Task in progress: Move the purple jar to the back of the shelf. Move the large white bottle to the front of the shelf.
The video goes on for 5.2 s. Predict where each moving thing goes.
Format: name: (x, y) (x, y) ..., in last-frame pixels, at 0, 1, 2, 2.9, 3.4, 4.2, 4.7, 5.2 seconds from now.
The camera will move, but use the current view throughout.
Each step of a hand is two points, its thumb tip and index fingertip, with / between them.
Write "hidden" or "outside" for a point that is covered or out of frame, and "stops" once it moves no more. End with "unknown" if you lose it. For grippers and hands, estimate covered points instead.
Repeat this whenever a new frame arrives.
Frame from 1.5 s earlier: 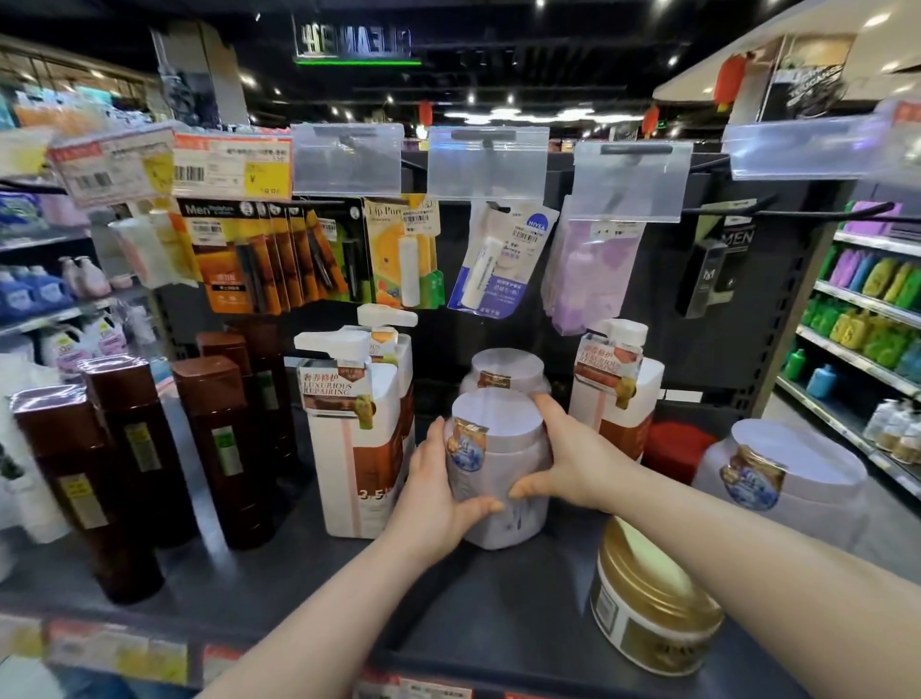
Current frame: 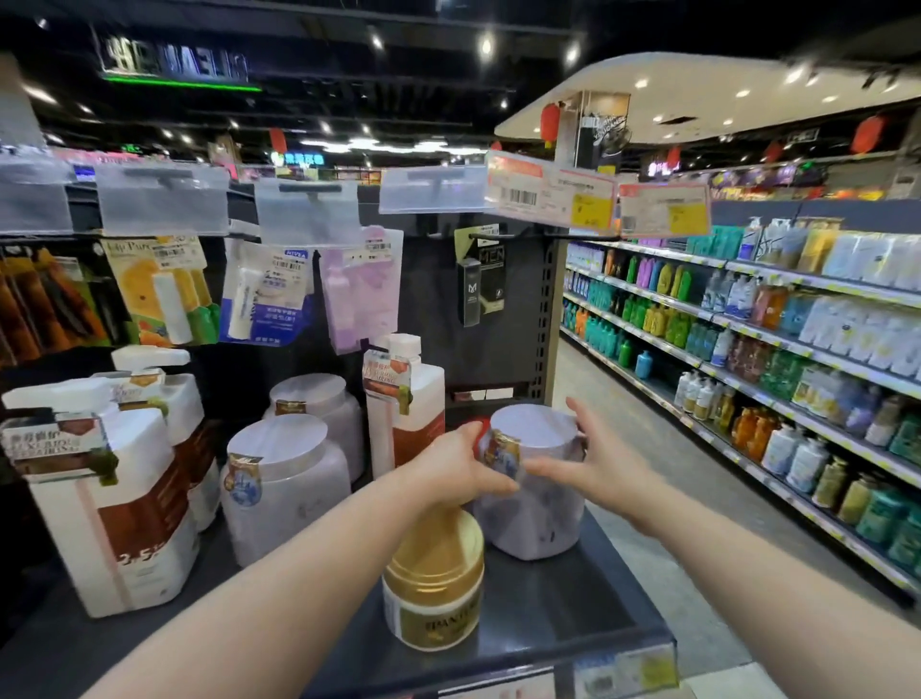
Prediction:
pale purple jar: (530, 480) (560, 416) (219, 587) (245, 579) (248, 576) stops
large white pump bottle: (403, 411) (403, 411) (403, 411) (403, 411) (403, 411) (408, 427) (477, 385) (586, 468)
left hand: (521, 486)/(501, 438) (547, 481)/(522, 390) (177, 689)/(195, 576) (223, 671)/(207, 549) (242, 655)/(200, 532) (388, 397)/(371, 367) (464, 421)/(407, 371) (638, 510)/(592, 441)
right hand: (523, 464)/(554, 395) (559, 406)/(601, 320) (180, 602)/(260, 458) (220, 661)/(307, 496) (226, 645)/(307, 485) (379, 419)/(430, 372) (471, 368)/(497, 324) (604, 398)/(602, 383)

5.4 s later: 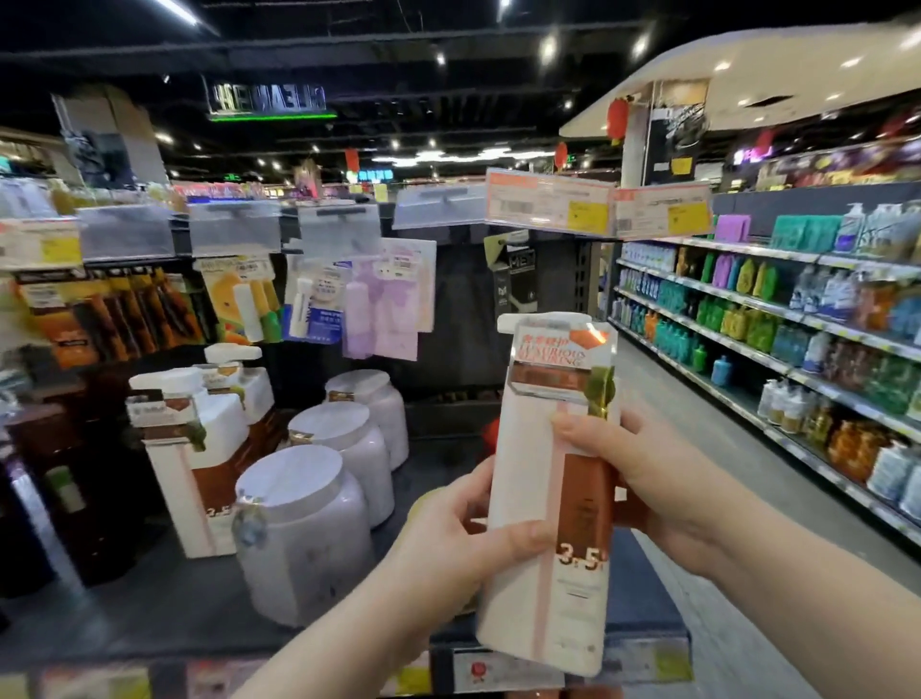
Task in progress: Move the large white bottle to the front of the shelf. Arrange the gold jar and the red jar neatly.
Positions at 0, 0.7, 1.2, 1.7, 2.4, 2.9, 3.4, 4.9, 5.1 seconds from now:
large white pump bottle: (551, 493) outside (65, 533) (128, 522) (158, 518) (151, 521) (146, 522) stops
gold jar: (429, 519) (429, 519) (429, 519) (429, 519) (429, 519) (429, 519) (429, 519) (457, 547) (475, 548)
left hand: (564, 534)/(546, 461) outside (71, 578)/(99, 494) (138, 574)/(148, 493) (153, 599)/(170, 511) (146, 600)/(159, 504) (147, 608)/(159, 523) (491, 554)/(428, 462) (510, 557)/(446, 468)
right hand: (546, 419)/(545, 404) outside/(53, 488) (50, 499)/(113, 449) (105, 532)/(172, 456) (145, 578)/(201, 519) (150, 579)/(194, 521) (146, 602)/(184, 544) (550, 494)/(555, 458) (544, 473)/(547, 446)

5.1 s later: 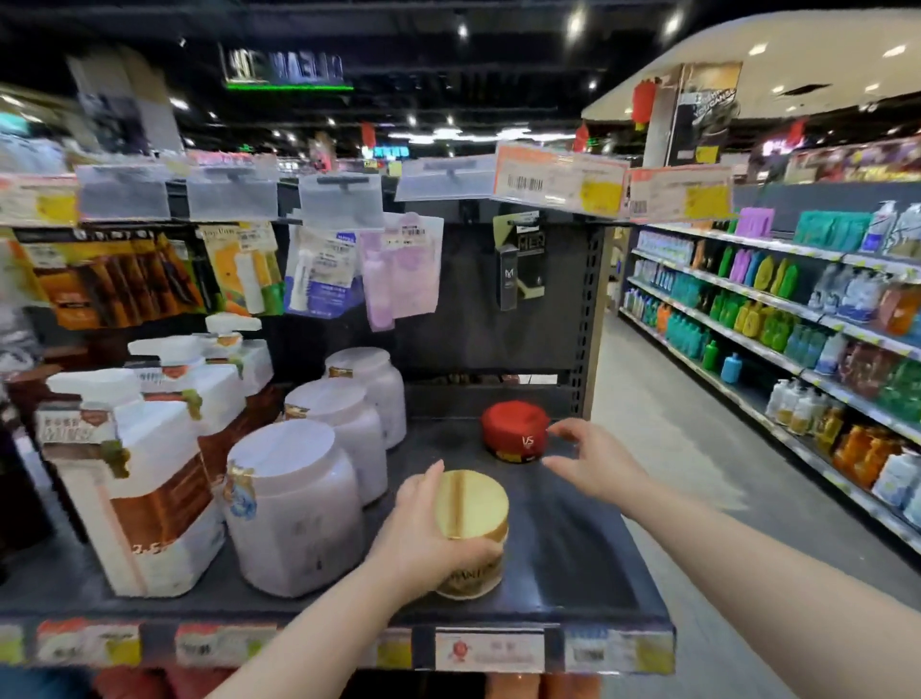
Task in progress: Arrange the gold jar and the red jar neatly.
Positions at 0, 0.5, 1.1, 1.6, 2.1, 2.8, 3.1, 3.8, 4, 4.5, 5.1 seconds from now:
gold jar: (466, 530) (517, 540) (509, 541) (479, 523) (461, 490) (462, 477) (555, 480) (581, 533) (583, 532) (579, 530) (597, 516)
red jar: (515, 431) (512, 431) (561, 437) (581, 544) (526, 544) (529, 549) (505, 546) (469, 535) (470, 535) (470, 535) (463, 537)
left hand: (500, 542)/(442, 450) (548, 561)/(494, 458) (544, 559)/(484, 462) (501, 529)/(462, 458) (484, 484)/(428, 434) (526, 580)/(535, 519) (493, 565)/(510, 519) (461, 556)/(471, 510) (460, 553)/(471, 510) (455, 561)/(469, 519) (389, 610)/(398, 578)
right hand: (541, 461)/(546, 434) (495, 439)/(529, 400) (542, 454)/(562, 390) (567, 593)/(577, 486) (511, 566)/(531, 465) (446, 492)/(442, 447) (537, 488)/(521, 445) (573, 548)/(544, 485) (570, 552)/(544, 485) (570, 549)/(543, 482) (512, 565)/(491, 543)

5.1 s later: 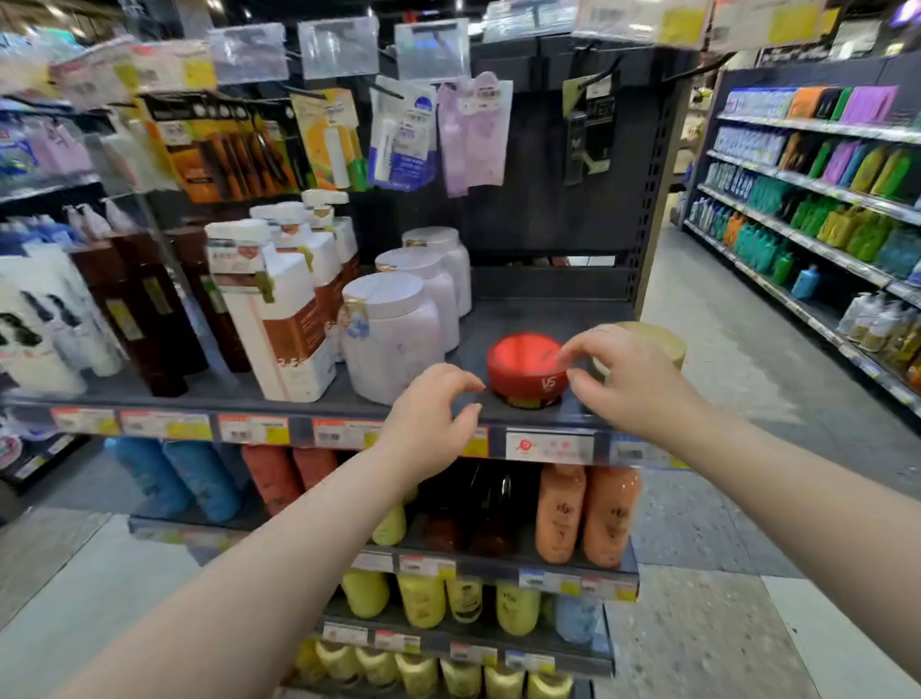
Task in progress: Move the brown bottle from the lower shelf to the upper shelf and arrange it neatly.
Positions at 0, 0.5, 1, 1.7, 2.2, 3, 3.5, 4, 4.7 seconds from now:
brown bottle with yellow sticker: (497, 512) (497, 512) (497, 512) (488, 522) (440, 540) outside outside outside (27, 314)
brown bottle with yellow sticker: (129, 320) (129, 320) (129, 320) (129, 320) (129, 320) (129, 320) (129, 320) (129, 320) (154, 319)
left hand: (475, 401)/(480, 384) (367, 599)/(377, 585) (439, 554)/(441, 525) (448, 533)/(451, 496) (455, 591)/(462, 550) outside outside outside (50, 341)/(40, 309)
right hand: (573, 371)/(556, 357) (442, 615)/(418, 621) (477, 536)/(487, 517) (474, 513)/(488, 515) (458, 487)/(457, 555) outside outside outside (124, 370)/(172, 341)

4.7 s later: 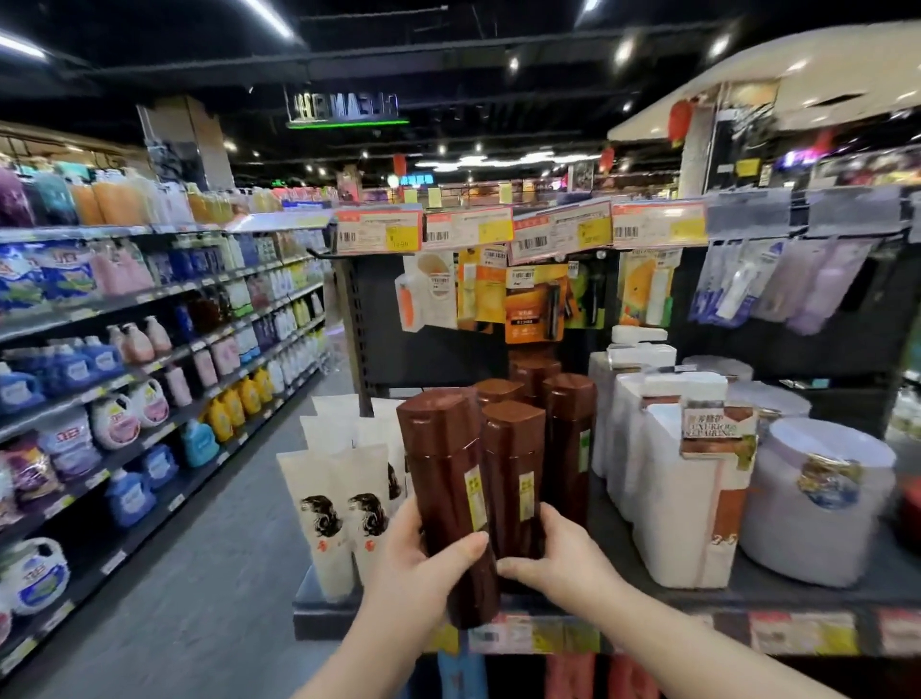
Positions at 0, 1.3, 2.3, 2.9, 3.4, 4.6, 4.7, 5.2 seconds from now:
brown bottle with yellow sticker: (452, 504) (460, 511) (485, 493) (504, 494) stops
brown bottle with yellow sticker: (514, 487) (495, 456) (501, 441) (496, 407) stops
brown bottle with yellow sticker: (498, 395) (498, 395) (498, 395) (498, 395) (498, 395) (481, 382) stops
left hand: (481, 540)/(471, 497) (493, 540)/(478, 493) (506, 523)/(493, 475) (527, 541)/(497, 490) (521, 548)/(491, 501) (512, 518)/(503, 474) (512, 517)/(502, 474) (516, 529)/(500, 483)
right hand: (487, 561)/(507, 511) (472, 520)/(496, 482) (506, 525)/(512, 490) (505, 565)/(516, 537) (556, 493)/(531, 468) (480, 380)/(467, 366) stops

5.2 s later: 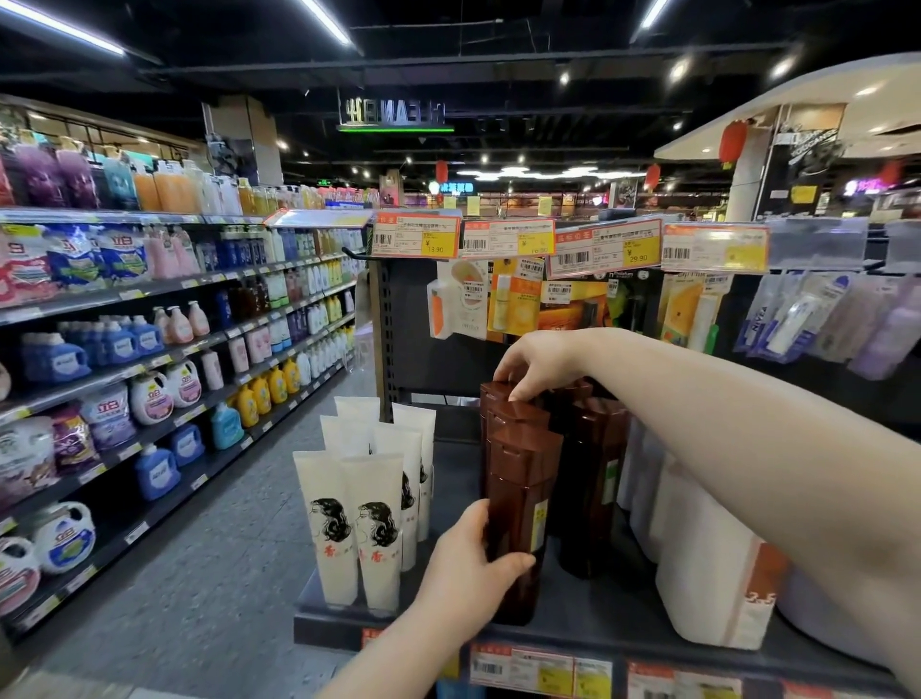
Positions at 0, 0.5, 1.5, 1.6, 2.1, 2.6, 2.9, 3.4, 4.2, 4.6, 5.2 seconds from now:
left hand: (530, 556)/(516, 504) (533, 553)/(513, 496) (585, 619)/(526, 558) (618, 668)/(551, 592) outside outside outside outside outside outside unknown
right hand: (505, 395)/(491, 377) (517, 391)/(501, 367) (674, 509)/(637, 461) (717, 565)/(674, 509) outside outside outside outside outside outside unknown

